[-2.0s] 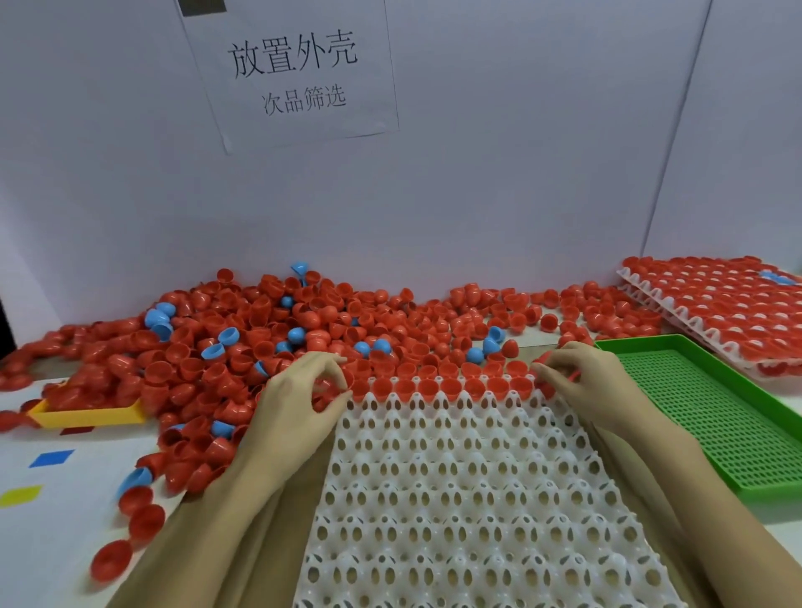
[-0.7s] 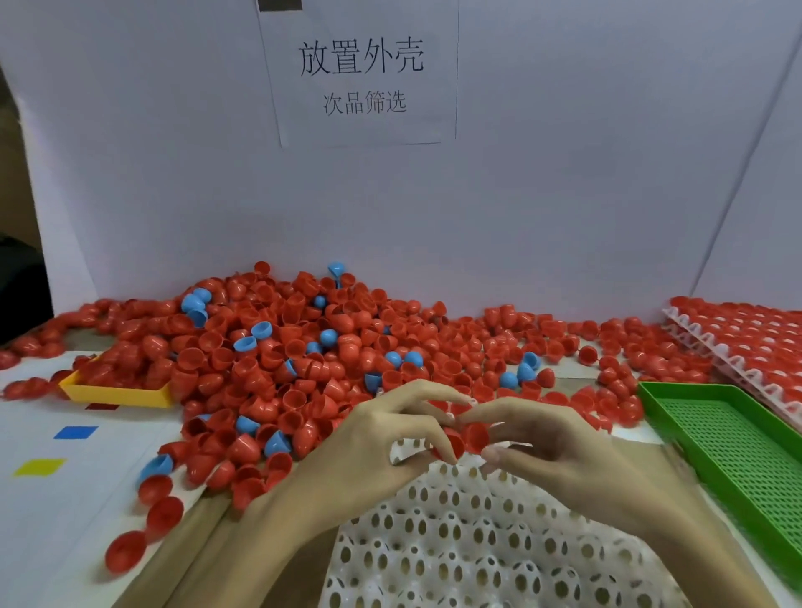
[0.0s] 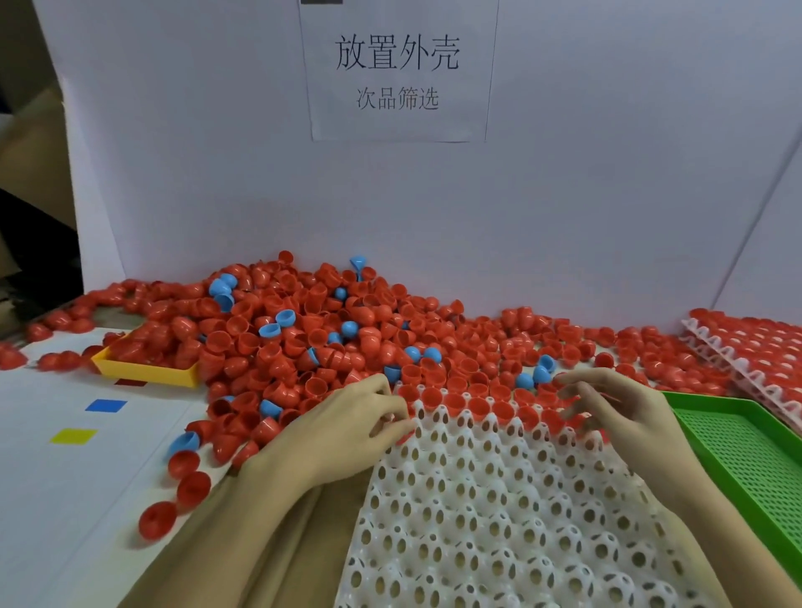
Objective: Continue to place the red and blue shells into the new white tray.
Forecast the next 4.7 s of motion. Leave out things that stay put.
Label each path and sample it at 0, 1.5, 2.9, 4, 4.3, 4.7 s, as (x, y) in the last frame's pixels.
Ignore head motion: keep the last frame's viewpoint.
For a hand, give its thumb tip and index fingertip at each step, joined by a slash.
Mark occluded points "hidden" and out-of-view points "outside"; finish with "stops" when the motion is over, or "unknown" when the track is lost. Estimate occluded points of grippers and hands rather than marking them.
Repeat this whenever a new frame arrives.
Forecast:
red shell: (407, 396) (415, 378) (428, 438) (438, 438) stops
red shell: hidden hidden hidden (510, 418) (493, 431) (442, 373)
red shell: hidden hidden (605, 362) (535, 401) (514, 415) (497, 423)
left hand: (414, 421)/(406, 429) (437, 384)/(440, 352) (432, 409)/(414, 421) (486, 434)/(495, 414) (494, 419)/(495, 401) (442, 391)/(433, 388)
right hand: (581, 391)/(560, 383) (477, 360)/(469, 351) (618, 355)/(602, 344) (544, 389)/(529, 401) (536, 405)/(508, 428) (583, 388)/(546, 398)

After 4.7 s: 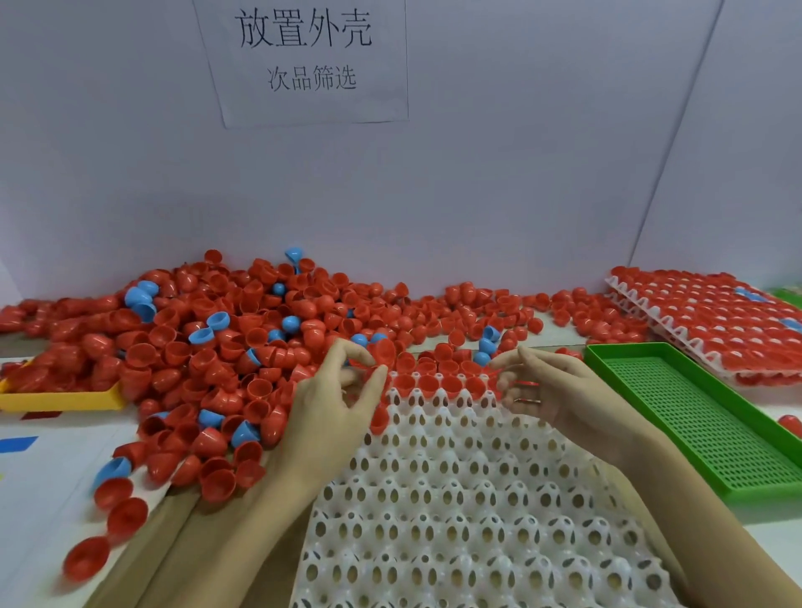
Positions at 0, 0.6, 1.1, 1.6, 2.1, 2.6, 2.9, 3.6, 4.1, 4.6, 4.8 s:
red shell: (382, 355) (391, 402) (384, 410) (376, 418) stops
red shell: (440, 395) (421, 408) (408, 419) stops
red shell: hidden hidden hidden hidden hidden (345, 333) (445, 426) (463, 406) (432, 416) stops
red shell: hidden hidden hidden hidden (308, 285) (348, 306) (441, 383) (370, 381) (376, 359) (411, 382) (430, 390)
left hand: (385, 372)/(376, 370) (406, 394)/(396, 403) (410, 405)/(405, 385) (317, 314)/(324, 292) (318, 292)/(312, 276) (336, 300)/(338, 295) (432, 357)/(449, 362) (359, 343)/(383, 353) (368, 357)/(377, 355) (407, 362)/(425, 382) (431, 370)/(439, 388)
right hand: (517, 350)/(486, 365) (515, 350)/(485, 367) (515, 351)/(485, 368) (515, 350)/(484, 366) (514, 349)/(484, 364) (504, 363)/(479, 356) (458, 408)/(450, 344) (476, 394)/(472, 388) (455, 403)/(439, 389) (477, 384)/(454, 368) (464, 396)/(452, 382)

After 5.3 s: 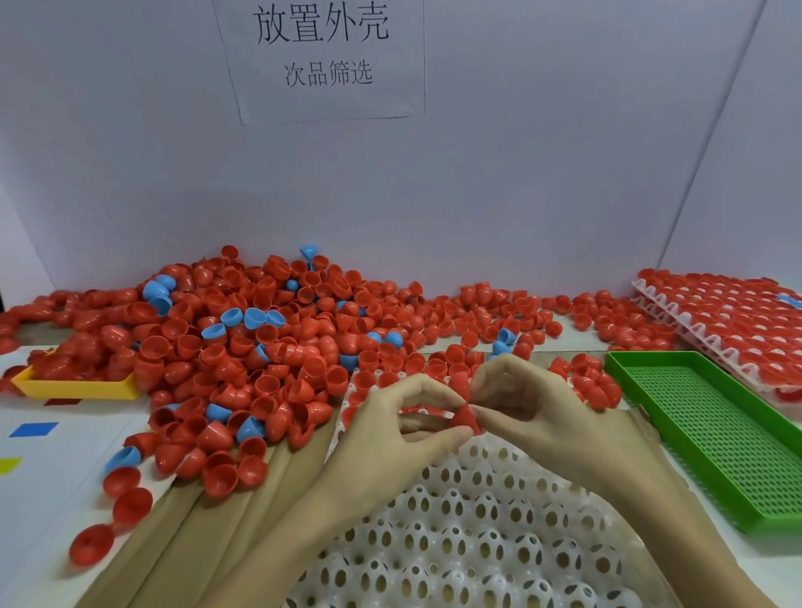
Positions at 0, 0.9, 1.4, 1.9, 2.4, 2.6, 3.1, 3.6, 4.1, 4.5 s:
red shell: hidden hidden hidden (343, 280) (440, 419) (466, 467) (447, 461) (442, 430) (496, 411) (493, 431)
left hand: (472, 433)/(465, 404) (326, 383)/(314, 365) (315, 293)/(311, 276) (331, 298)/(340, 274) (422, 392)/(427, 387) (443, 436)/(456, 433) (440, 442)/(456, 422) (457, 451)/(459, 384) (459, 443)/(457, 393) (432, 447)/(429, 443)
right hand: (468, 413)/(469, 399) (477, 405)/(466, 415) (509, 377)/(497, 391) (514, 373)/(502, 390) (506, 377)/(484, 364) (473, 433)/(453, 416) (467, 439)/(453, 439) (461, 426)/(455, 433) (499, 406)/(492, 393) (488, 423)/(482, 419)

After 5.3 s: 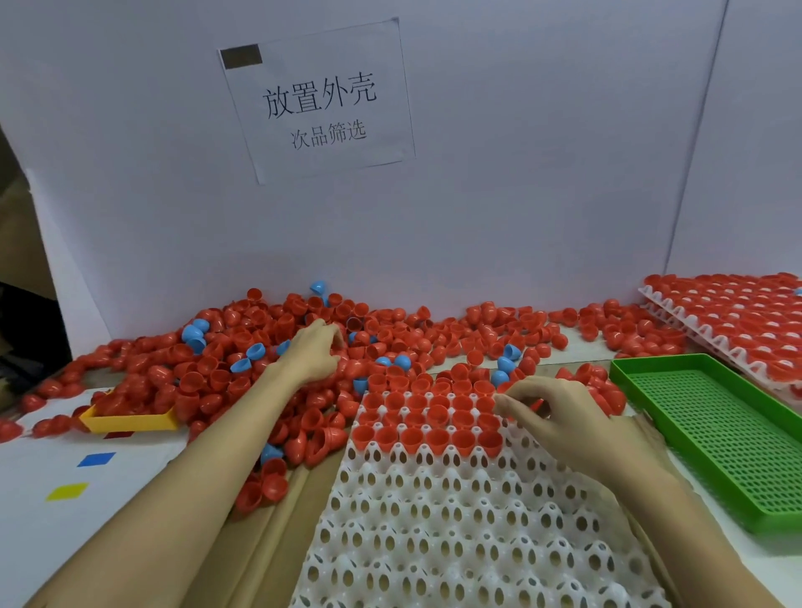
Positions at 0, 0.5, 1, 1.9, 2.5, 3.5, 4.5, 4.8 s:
red shell: (338, 347) (376, 369) (432, 424) (431, 416) (511, 432) (523, 442) stops
red shell: hidden hidden hidden hidden hidden (345, 334) (440, 408) (475, 401)
red shell: hidden hidden hidden hidden hidden hidden (422, 406) (393, 403)
left hand: (334, 356)/(339, 344) (367, 338)/(366, 331) (456, 446)/(440, 428) (442, 414)/(456, 397) (381, 387)/(381, 374) (347, 348)/(345, 329) (437, 410)/(432, 391) (404, 406)/(403, 392)
right hand: (497, 401)/(494, 407) (501, 388)/(495, 391) (463, 411)/(449, 402) (471, 420)/(459, 406) (522, 426)/(517, 423) (530, 385)/(517, 381) (476, 429)/(449, 423) (496, 411)/(486, 408)

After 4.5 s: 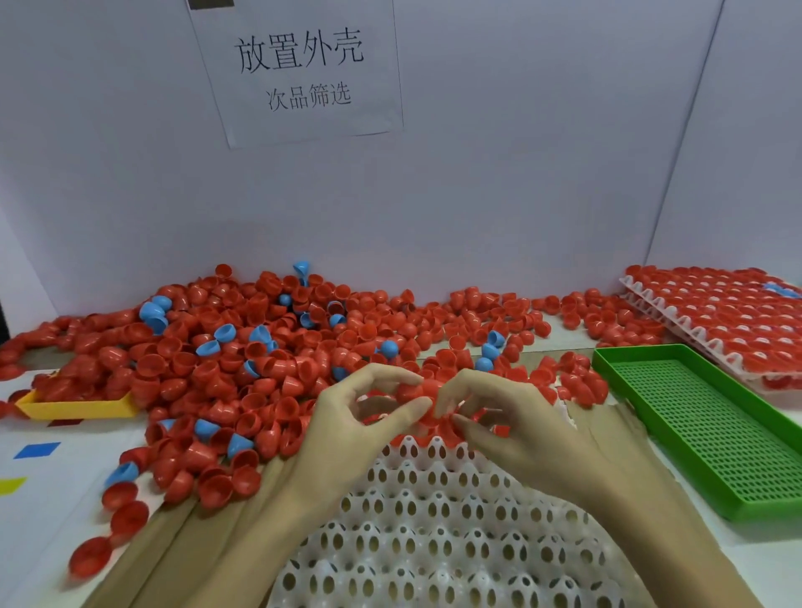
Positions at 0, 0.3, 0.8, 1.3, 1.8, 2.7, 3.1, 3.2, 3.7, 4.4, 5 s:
red shell: (432, 399) (468, 391) (532, 414) (526, 414) (517, 415) (517, 415) (517, 415) (517, 415) (517, 415) (517, 415) hidden
red shell: (409, 395) (377, 392) (414, 396) (436, 429) (564, 428) (536, 434) stops
red shell: hidden hidden hidden hidden hidden hidden hidden hidden (313, 325) (384, 368) (427, 403)
red shell: hidden hidden hidden hidden hidden hidden hidden hidden hidden (404, 367) (451, 385)
left hand: (426, 400)/(420, 379) (389, 395)/(389, 380) (409, 417)/(422, 403) (439, 457)/(435, 379) (382, 418)/(382, 406) (325, 310)/(320, 304) (350, 339)/(358, 318) (345, 342)/(353, 323) (292, 337)/(318, 322) (403, 379)/(396, 349) (448, 422)/(434, 381)
right hand: (464, 419)/(437, 413) (485, 400)/(475, 397) (520, 416)/(523, 419) (446, 423)/(433, 409) (559, 423)/(544, 420) (517, 387)/(509, 394) (518, 388)/(513, 397) (518, 388)/(513, 399) (524, 387)/(514, 397) (511, 376)/(497, 365) (448, 405)/(437, 388)

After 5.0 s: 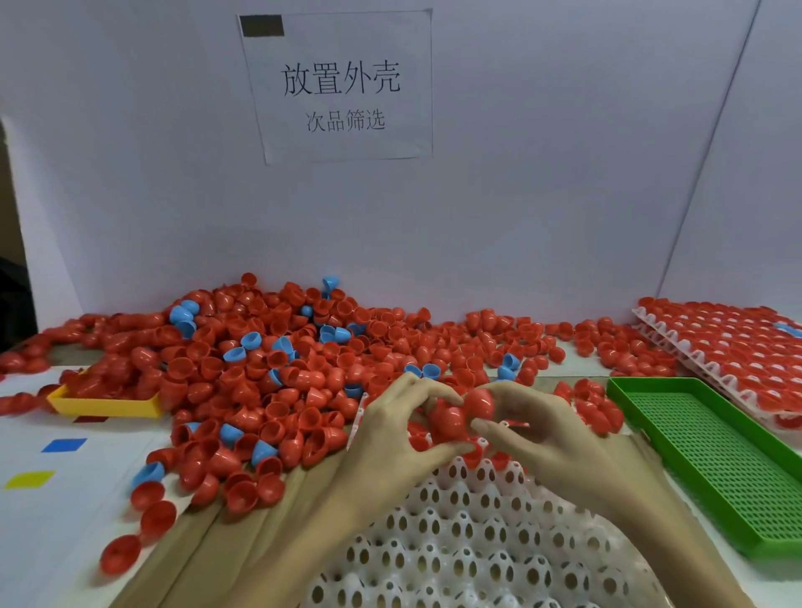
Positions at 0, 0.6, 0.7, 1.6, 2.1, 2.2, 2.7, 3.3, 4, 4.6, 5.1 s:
white perforated tray: (470, 514) (470, 514) (470, 514) (470, 514) (470, 514) (470, 514) (475, 520) (494, 504) (500, 517) stops
red shell: (447, 421) (391, 381) (393, 390) (369, 468) (363, 489) stops
red shell: hidden hidden hidden hidden hidden hidden hidden (377, 384) (395, 396) (406, 423) (402, 492)
left hand: (475, 441)/(462, 400) (407, 403)/(403, 362) (406, 403)/(407, 368) (325, 382)/(330, 376) (329, 377)/(317, 359) (336, 377)/(328, 367) (370, 397)/(366, 391) (382, 383)/(384, 383) (399, 411)/(393, 379) (425, 454)/(420, 389) (345, 405)/(346, 390)
right hand: (474, 424)/(463, 407) (483, 338)/(475, 316) (445, 354)/(424, 333) (364, 447)/(356, 454) (393, 427)/(382, 420) (448, 405)/(438, 403) (573, 392)/(569, 393) (584, 387)/(571, 396) (608, 381)/(592, 374) (413, 415)/(417, 406) (407, 445)/(407, 450)

